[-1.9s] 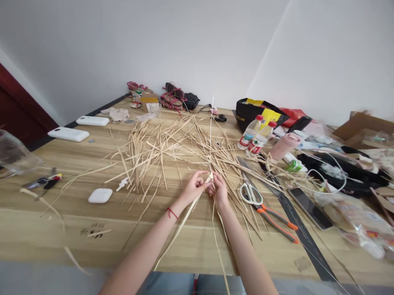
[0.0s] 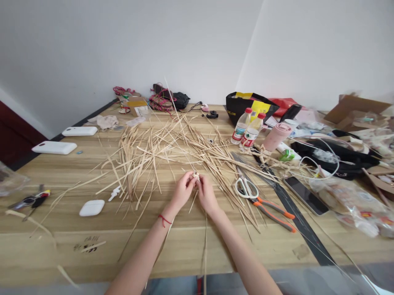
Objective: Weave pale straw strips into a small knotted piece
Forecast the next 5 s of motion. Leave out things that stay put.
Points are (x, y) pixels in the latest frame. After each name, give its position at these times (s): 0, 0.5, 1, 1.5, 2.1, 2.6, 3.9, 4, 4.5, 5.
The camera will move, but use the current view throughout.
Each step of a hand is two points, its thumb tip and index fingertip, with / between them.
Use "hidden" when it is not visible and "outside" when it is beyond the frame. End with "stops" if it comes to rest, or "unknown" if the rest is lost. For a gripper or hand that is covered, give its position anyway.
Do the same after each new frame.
knotted pale straw piece with long strands: (196, 176) (202, 177) (204, 177) (198, 179) (197, 180) (201, 181) (200, 183) stops
left hand: (197, 179)/(198, 176) (203, 182)/(201, 171) (204, 184)/(203, 171) (200, 184)/(197, 181) (201, 185)/(200, 181) (203, 186)/(202, 178) (205, 189)/(201, 185) (206, 189)/(202, 185) (205, 183)/(202, 182) (201, 182)/(204, 180)
right hand: (198, 181)/(194, 177) (201, 180)/(200, 175) (206, 176)/(203, 176) (201, 179)/(197, 177) (200, 179)/(198, 177) (202, 177)/(202, 178) (201, 179)/(201, 185) (201, 179)/(201, 185) (205, 174)/(202, 180) (203, 177)/(201, 181)

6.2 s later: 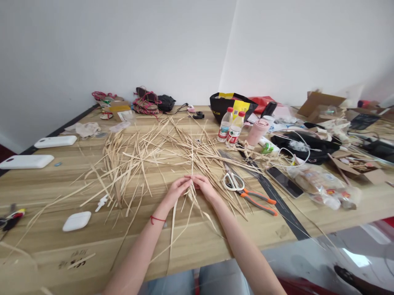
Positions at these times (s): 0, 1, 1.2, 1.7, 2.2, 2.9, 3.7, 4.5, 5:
knotted pale straw piece with long strands: (191, 184) (192, 188) (191, 190) (193, 191) (193, 191) (194, 191) (194, 191) (193, 194) (193, 194)
white-handled scissors: (230, 175) (230, 175) (236, 175) (219, 196) (218, 204) (216, 204) (215, 202) (222, 198) (217, 199)
left hand: (192, 183)/(194, 181) (190, 184)/(192, 185) (190, 183)/(192, 186) (194, 185)/(194, 189) (195, 184)/(194, 190) (196, 185)/(194, 191) (196, 186)/(194, 193) (195, 186)/(195, 191) (195, 188)/(196, 194)
right hand: (192, 179)/(186, 178) (234, 180)/(230, 173) (242, 182)/(236, 175) (230, 203)/(220, 196) (227, 211)/(218, 204) (225, 209)/(216, 203) (225, 206)/(214, 201) (231, 204)/(221, 195) (226, 203)/(216, 197)

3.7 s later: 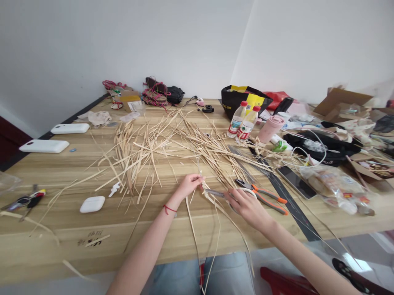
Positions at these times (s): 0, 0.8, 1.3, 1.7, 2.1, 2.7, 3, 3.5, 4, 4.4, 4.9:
knotted pale straw piece with long strands: (204, 184) (202, 186) (203, 187) (202, 188) (202, 189) (201, 191) stops
right hand: (235, 201)/(224, 195) (240, 199)/(231, 190) (235, 198)/(225, 191) (235, 197)/(225, 191) (234, 196)/(224, 190) (233, 195)/(222, 190) stops

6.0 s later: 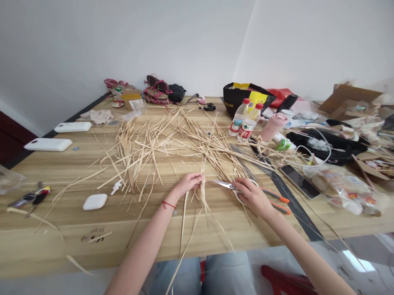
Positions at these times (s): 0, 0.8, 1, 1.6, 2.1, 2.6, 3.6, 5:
knotted pale straw piece with long strands: (203, 184) (197, 177) (197, 174) (199, 174) (207, 176) stops
white-handled scissors: (233, 187) (227, 195) (222, 220) (230, 196) (226, 213) (223, 203) (218, 198) (216, 200)
left hand: (205, 178)/(205, 184) (197, 168)/(198, 172) (195, 166)/(195, 170) (196, 168)/(199, 170) (202, 170)/(205, 174) (206, 172)/(209, 176) (207, 174)/(205, 183) (204, 171)/(203, 179)
right hand: (240, 192)/(230, 185) (232, 205)/(225, 196) (225, 233)/(217, 220) (233, 205)/(231, 200) (221, 221)/(226, 212) (216, 210)/(224, 203) (214, 205)/(219, 197) (214, 206)/(216, 201)

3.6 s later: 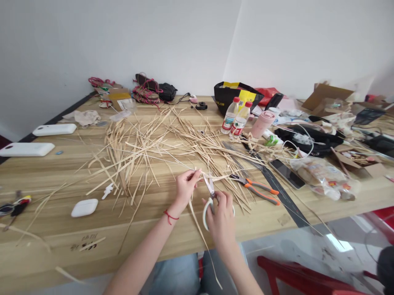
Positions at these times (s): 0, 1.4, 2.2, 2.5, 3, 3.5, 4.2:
white-handled scissors: (212, 194) (211, 197) (219, 198) (218, 197) (217, 196) (229, 186) (225, 176)
left hand: (201, 172)/(200, 181) (198, 169)/(198, 177) (193, 166)/(194, 172) (194, 166)/(195, 171) (194, 166)/(195, 172) (193, 166)/(194, 172) (196, 168)/(195, 174)
right hand: (209, 201)/(213, 194) (209, 202)/(211, 197) (213, 203)/(217, 198) (214, 203)/(216, 196) (213, 202)/(215, 197) (226, 192)/(227, 185) (222, 174)/(220, 176)

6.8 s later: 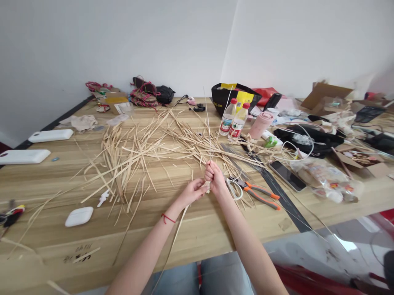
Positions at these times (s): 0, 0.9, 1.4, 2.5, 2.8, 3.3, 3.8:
knotted pale straw piece with long strands: (207, 184) (205, 178) (206, 176) (199, 174) (192, 175) (191, 173) (198, 172)
left hand: (209, 187)/(207, 188) (204, 182)/(200, 182) (188, 176)/(186, 179) (197, 178)/(196, 179) (187, 177)/(194, 172) (171, 167)/(182, 157) (186, 170)/(191, 176)
right hand: (211, 162)/(208, 165) (211, 163)/(205, 169) (206, 167)/(206, 175) (198, 169)/(193, 169) (194, 173)/(193, 180) (193, 173)/(189, 176) (199, 167)/(192, 167)

